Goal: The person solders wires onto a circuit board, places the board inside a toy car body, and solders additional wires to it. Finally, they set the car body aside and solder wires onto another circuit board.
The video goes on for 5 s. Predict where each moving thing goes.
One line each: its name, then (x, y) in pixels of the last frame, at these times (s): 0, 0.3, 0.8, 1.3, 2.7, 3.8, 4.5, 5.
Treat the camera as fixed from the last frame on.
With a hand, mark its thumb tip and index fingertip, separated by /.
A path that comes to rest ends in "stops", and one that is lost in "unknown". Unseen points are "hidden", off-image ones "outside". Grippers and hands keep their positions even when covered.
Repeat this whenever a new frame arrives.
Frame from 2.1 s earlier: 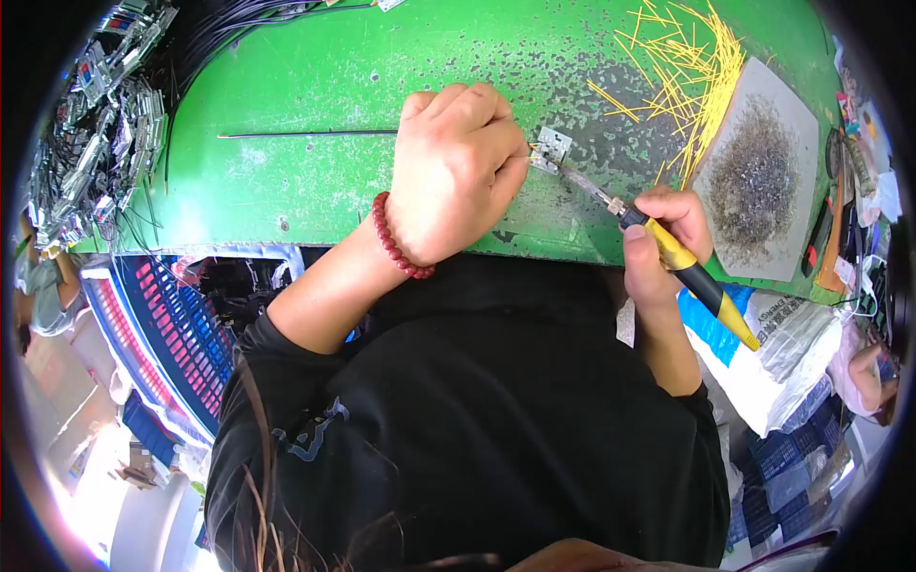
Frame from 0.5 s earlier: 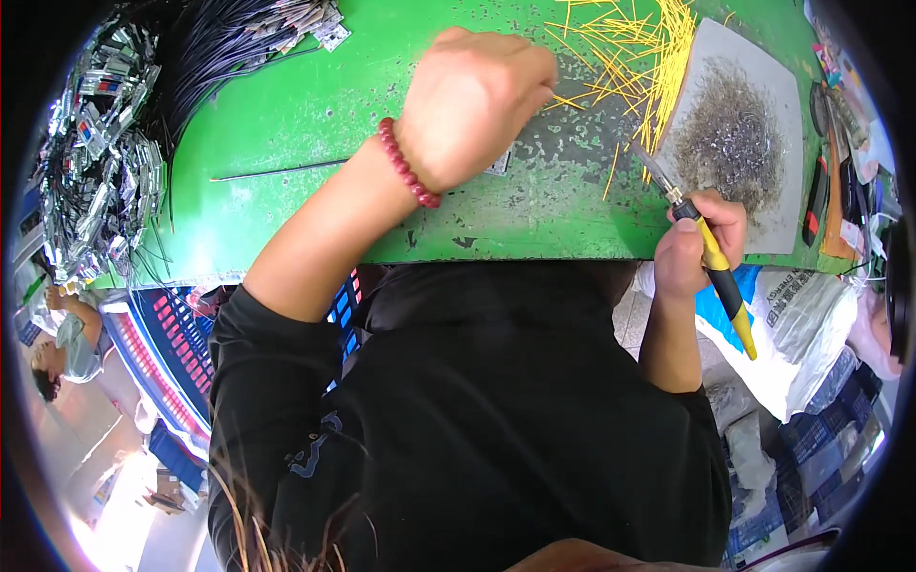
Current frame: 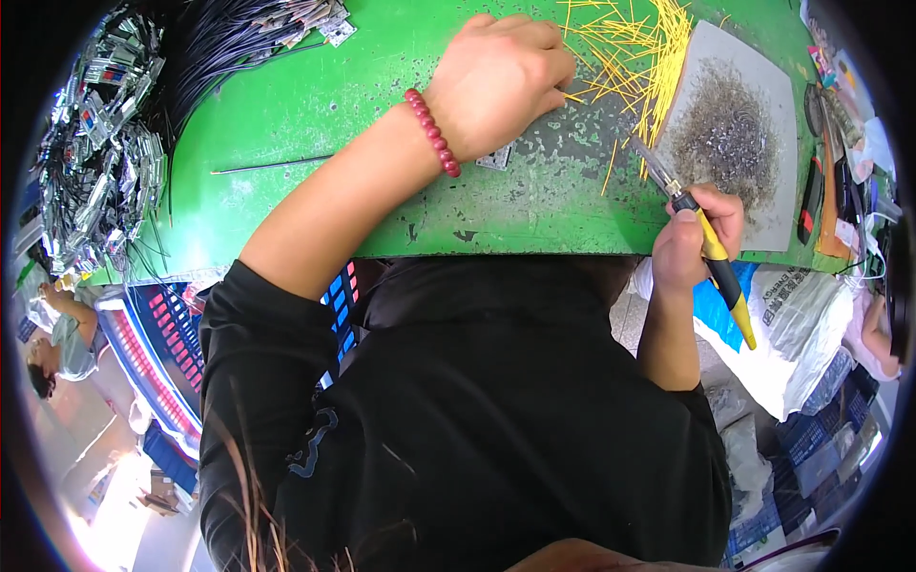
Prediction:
yellow and black soldering iron: (708, 240) (708, 241) (664, 253) (626, 241) (606, 200) (796, 88) (725, 145) (612, 156)
chrome light piece with black wires: hidden hidden hidden hidden (102, 189) outside hidden (268, 126)
short yellow wire: (574, 97) (552, 110) (513, 135) (474, 163) (445, 173) stops
left hand: (559, 86)/(554, 78) (555, 74)/(548, 68) (471, 165)/(474, 157) (461, 163)/(461, 161) (120, 184)/(111, 180) unknown
right hand: (681, 208)/(697, 194) (681, 209)/(694, 196) (623, 234)/(642, 209) (574, 220)/(594, 198) (557, 159)/(552, 122) unknown

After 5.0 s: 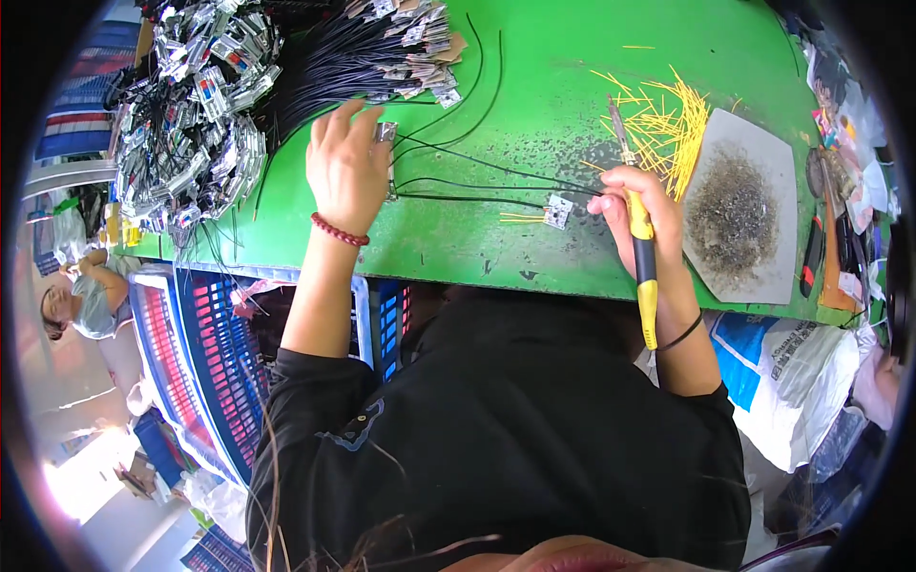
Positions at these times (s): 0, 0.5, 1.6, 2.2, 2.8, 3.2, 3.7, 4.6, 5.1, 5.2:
yellow and black soldering iron: (640, 222) (620, 227) (627, 259) (636, 263) (633, 265) (634, 268) (684, 261) (779, 284) (705, 276) (688, 270)
chrome light piece with black wires: (386, 160) (382, 162) (369, 155) (374, 154) (377, 153) (376, 155) (370, 147) (388, 149) (369, 150) (368, 150)
left hand: (379, 142)/(378, 109) (568, 195)/(572, 186) (554, 222)/(556, 216) (559, 232)/(558, 225) (555, 233)/(554, 228) (555, 230)/(552, 225) (546, 226)/(548, 220) (543, 214)/(545, 209) (554, 206)/(551, 203) (555, 203)/(550, 204)
right hand: (602, 196)/(604, 178) (581, 201)/(585, 175) (584, 231)/(600, 203) (596, 231)/(611, 206) (591, 232)/(602, 212) (592, 237)/(603, 212) (659, 231)/(659, 200) (766, 248)/(770, 248) (675, 256)/(685, 243) (657, 252)/(665, 241)

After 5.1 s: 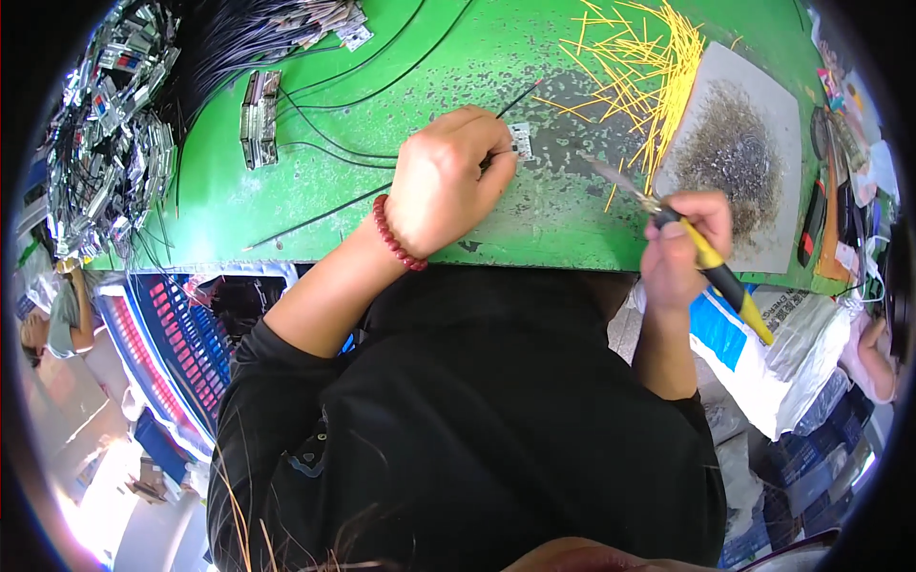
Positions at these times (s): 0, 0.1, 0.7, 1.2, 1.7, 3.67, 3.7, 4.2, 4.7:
yellow and black soldering iron: (701, 250) (681, 242) (658, 230) (665, 232) (662, 229) (640, 198) (637, 198) (634, 205) (641, 199)
right hand: (665, 222)/(677, 205) (641, 217)/(652, 201) (609, 205)/(626, 191) (616, 201)/(632, 189) (612, 199)/(629, 189) (568, 144)/(600, 109) (564, 150)/(599, 115) (559, 163)/(600, 128) (564, 164)/(606, 117)

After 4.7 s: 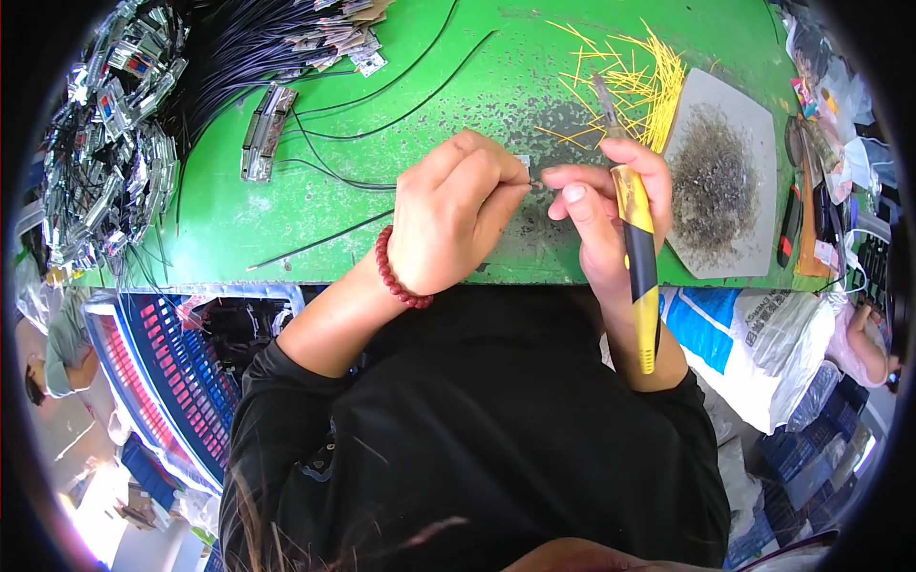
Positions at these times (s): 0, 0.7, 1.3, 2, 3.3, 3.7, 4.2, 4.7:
yellow and black soldering iron: (635, 214) (620, 217) (663, 239) (643, 241) (659, 245) (654, 244) (651, 247) (625, 212)
left hand: (516, 179)/(515, 175) (519, 191)/(513, 183) (507, 173)/(498, 175) (506, 171)/(500, 172) (508, 169)/(498, 170) (508, 163)/(499, 160) (449, 48)/(427, 47) (451, 99)/(436, 94)
right hand: (568, 187)/(603, 144) (554, 180)/(581, 152) (635, 216)/(629, 196) (598, 223)/(611, 207) (616, 221)/(628, 205) (616, 222)/(628, 207) (618, 222)/(625, 208) (578, 177)/(591, 141)

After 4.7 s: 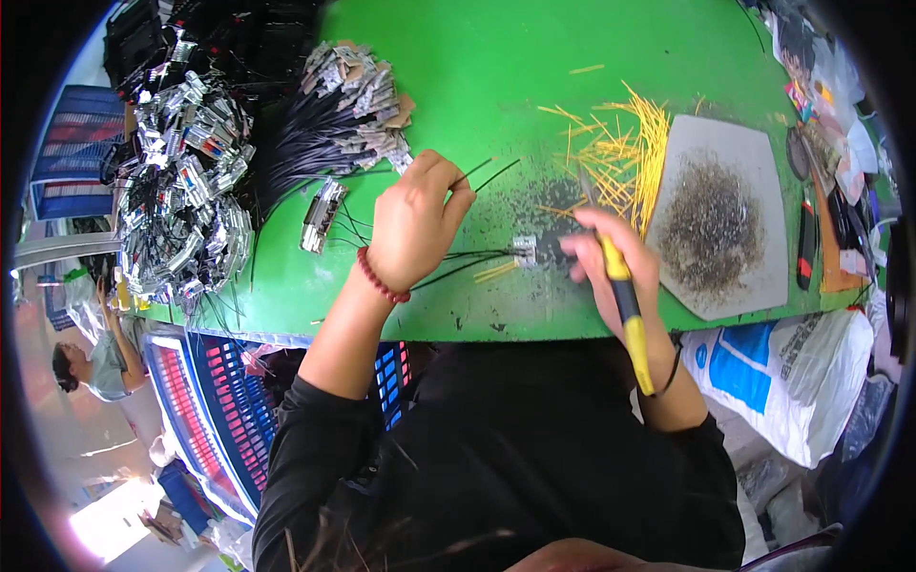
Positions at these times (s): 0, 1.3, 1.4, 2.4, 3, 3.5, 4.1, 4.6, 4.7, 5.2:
yellow and black soldering iron: (617, 269) (566, 295) (569, 296) (596, 292) (577, 273) (554, 277) (780, 305) (782, 276) (780, 276) (704, 316)
chrome light piece with black wires: (323, 214) (321, 224) (321, 225) (322, 226) (320, 225) (324, 222) (340, 216) (346, 212) (344, 214) (329, 220)
short yellow wire: (494, 269) hidden hidden hidden hidden (485, 218) (486, 220) (488, 218) stops
short yellow wire: (497, 275) hidden hidden hidden hidden (483, 220) (482, 222) (484, 220) (483, 220) (490, 216)
left hand: (464, 191)/(452, 189) (510, 268)/(503, 263) (510, 267)/(502, 263) (511, 280)/(506, 279) (504, 280)/(497, 276) (521, 261)/(517, 259) (511, 266)/(509, 263) (511, 264)/(511, 260) (511, 265)/(509, 261) (522, 261)/(518, 259)
right hand: (572, 245)/(580, 212) (530, 264)/(523, 249) (530, 265)/(525, 251) (544, 269)/(551, 238) (556, 259)/(530, 238) (536, 261)/(523, 229) (775, 269)/(774, 252) (762, 240)/(764, 237) (763, 240)/(766, 237) (680, 297)/(686, 281)

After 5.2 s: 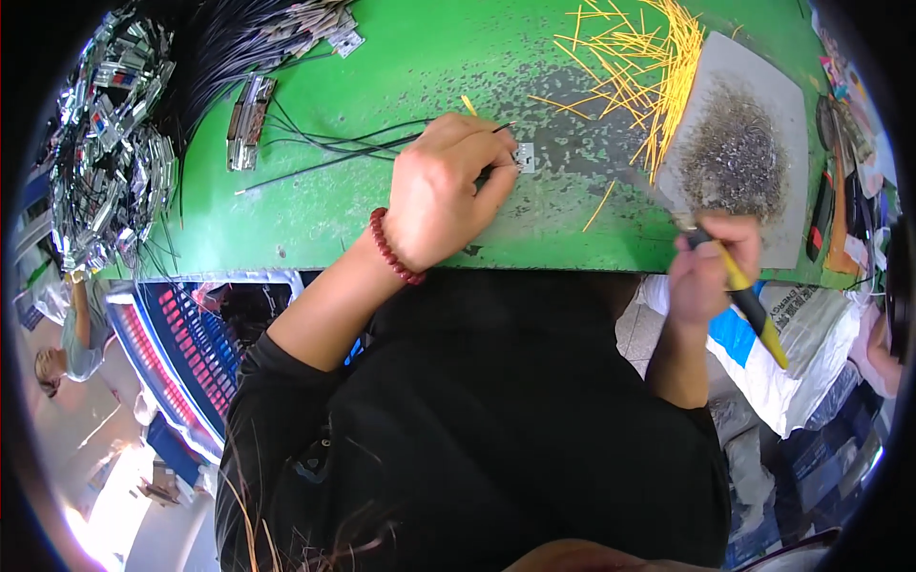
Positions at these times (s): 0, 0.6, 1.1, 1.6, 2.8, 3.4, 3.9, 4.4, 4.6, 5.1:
yellow and black soldering iron: (728, 272) (662, 255) (657, 233) (624, 210) (553, 174) (656, 190) (651, 229) (642, 220) (653, 226) (655, 220)
small circuit board with black cable: (524, 157) (526, 157) (522, 137) (507, 135) (508, 142) (511, 144) stops
left hand: (505, 165)/(501, 163) (506, 165)/(502, 165) (501, 144)/(508, 124) (495, 142)/(487, 139) (495, 147)/(485, 139) (496, 137)/(486, 130) unknown
right hand: (707, 243)/(710, 224) (617, 231)/(635, 213) (625, 204)/(641, 163) (567, 174)/(576, 133) (520, 160)/(515, 109) (606, 160)/(618, 95) (600, 203)/(618, 180) (591, 196)/(607, 177) (603, 196)/(621, 180) (605, 191)/(620, 177)

